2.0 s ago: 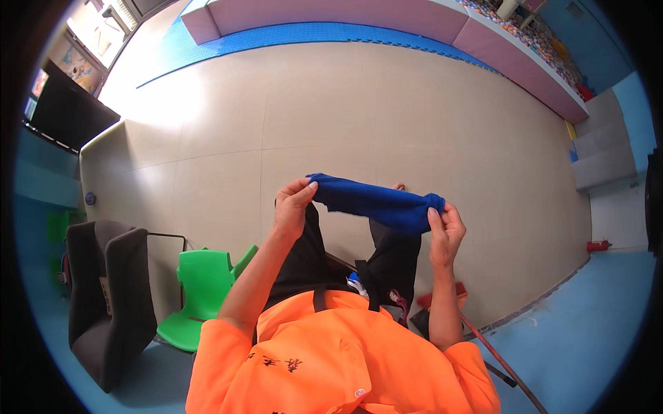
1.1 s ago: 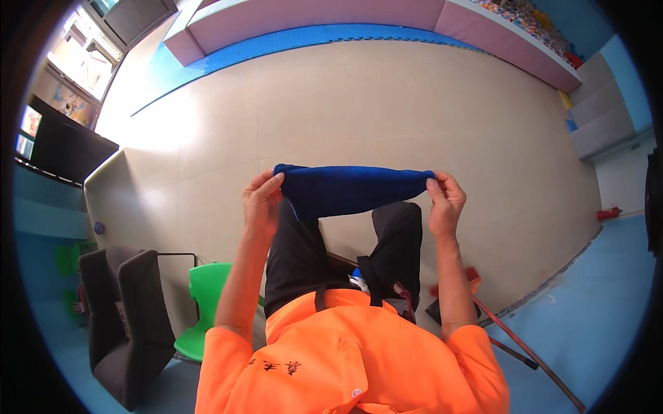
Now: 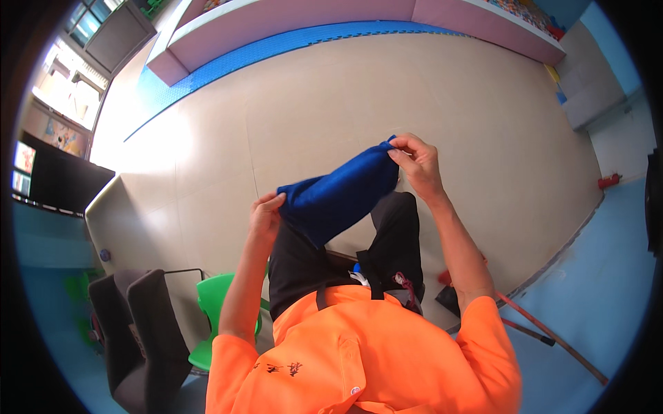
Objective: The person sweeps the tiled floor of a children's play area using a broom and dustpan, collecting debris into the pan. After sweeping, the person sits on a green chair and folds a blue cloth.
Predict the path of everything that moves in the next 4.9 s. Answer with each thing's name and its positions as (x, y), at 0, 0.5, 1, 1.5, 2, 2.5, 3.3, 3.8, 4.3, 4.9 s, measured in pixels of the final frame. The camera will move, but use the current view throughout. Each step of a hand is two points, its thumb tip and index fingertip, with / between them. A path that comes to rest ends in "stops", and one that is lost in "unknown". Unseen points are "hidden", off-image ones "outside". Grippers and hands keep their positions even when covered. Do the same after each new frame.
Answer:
blue cloth: (339, 196) (313, 171) (305, 176) (307, 203) (315, 198) (333, 180) (362, 195) (333, 174) (333, 192) (339, 189)
left hand: (281, 195)/(283, 191) (239, 173)/(242, 166) (236, 171)/(239, 161) (256, 180)/(263, 171) (274, 182)/(280, 173) (268, 190)/(272, 183) (309, 222)/(320, 218) (267, 191)/(267, 188) (267, 190)/(266, 186) (272, 183)/(269, 170)
right hand: (393, 152)/(391, 147) (380, 149)/(378, 143) (372, 157)/(369, 149) (364, 187)/(359, 185) (361, 187)/(356, 186) (402, 161)/(400, 160) (413, 141)/(407, 141) (412, 152)/(407, 152) (405, 163)/(403, 167) (408, 155)/(400, 147)

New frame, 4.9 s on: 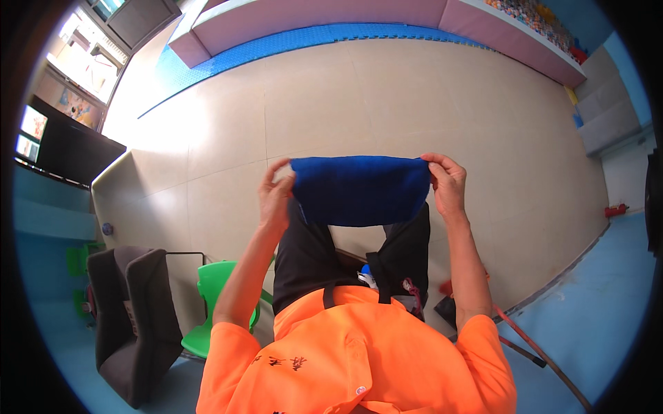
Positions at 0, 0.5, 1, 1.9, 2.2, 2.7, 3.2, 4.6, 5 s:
blue cloth: (359, 189) (364, 180) (364, 166) (344, 191) (377, 183) (362, 194) (370, 198) (386, 216) (375, 214)
left hand: (293, 175)/(291, 162) (309, 187)/(310, 170) (308, 161)/(308, 160) (376, 197)/(377, 177) (358, 214)/(362, 197) (315, 230)/(317, 227) (325, 236)/(325, 233) (308, 229)/(310, 214) (312, 234)/(310, 222)
right hand: (431, 164)/(425, 156) (426, 168)/(419, 154) (422, 154)/(418, 152) (381, 171)/(377, 172) (391, 173)/(387, 172) (389, 174)/(385, 172) (401, 184)/(397, 184) (400, 198)/(397, 197) (396, 199)/(393, 196)

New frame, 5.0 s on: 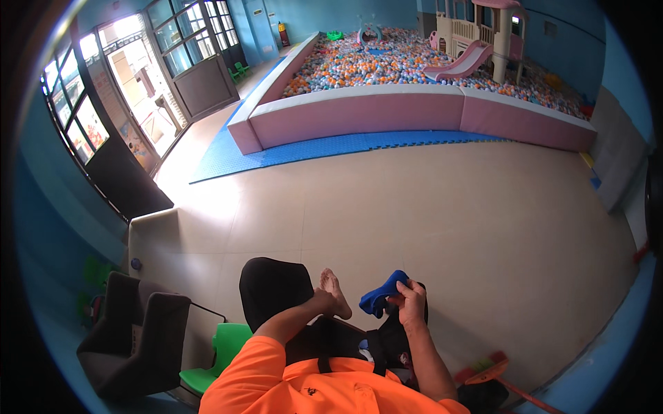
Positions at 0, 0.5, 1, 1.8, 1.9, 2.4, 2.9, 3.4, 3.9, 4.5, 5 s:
blue cloth: (382, 294) (381, 294) (374, 287) (359, 288) (356, 290) (356, 292) (359, 293) (359, 293) (361, 294) (367, 287) (353, 297)
left hand: (330, 315)/(330, 305) (331, 311)/(330, 303) (345, 308)/(335, 295) (340, 311)/(333, 303) (338, 311)/(333, 304) (337, 309)/(333, 305) (339, 306)/(335, 304) (337, 306)/(333, 303) (337, 308)/(333, 304) (351, 290)/(352, 284) (349, 282)/(364, 284)
right hand: (401, 281)/(399, 280) (398, 282)/(396, 281) (391, 273)/(389, 270) (377, 277)/(376, 275) (376, 277)/(374, 275) (375, 279)/(373, 278) (376, 281)/(374, 278) (375, 281)/(373, 278) (374, 281)/(373, 278) (383, 273)/(383, 271) (348, 313)/(351, 308)

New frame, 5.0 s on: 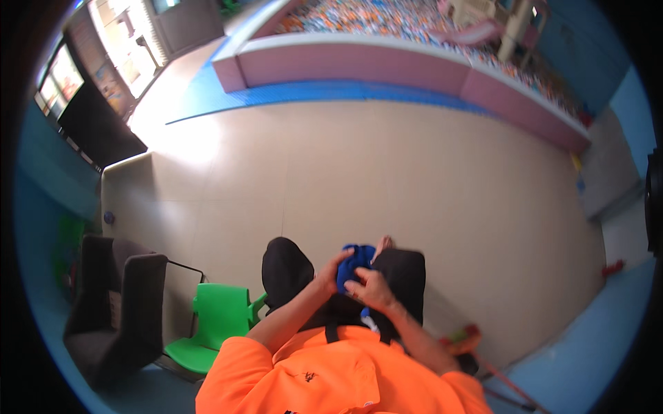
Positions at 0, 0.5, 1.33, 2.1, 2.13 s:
blue cloth: (353, 265) (347, 281) (373, 304) stops
left hand: (348, 248)/(363, 250) (350, 260)/(353, 265) (394, 351)/(392, 341) stops
right hand: (349, 284)/(351, 277) (436, 329)/(433, 327) (416, 371)/(418, 366) (408, 374)/(421, 375) (408, 377)/(423, 379)

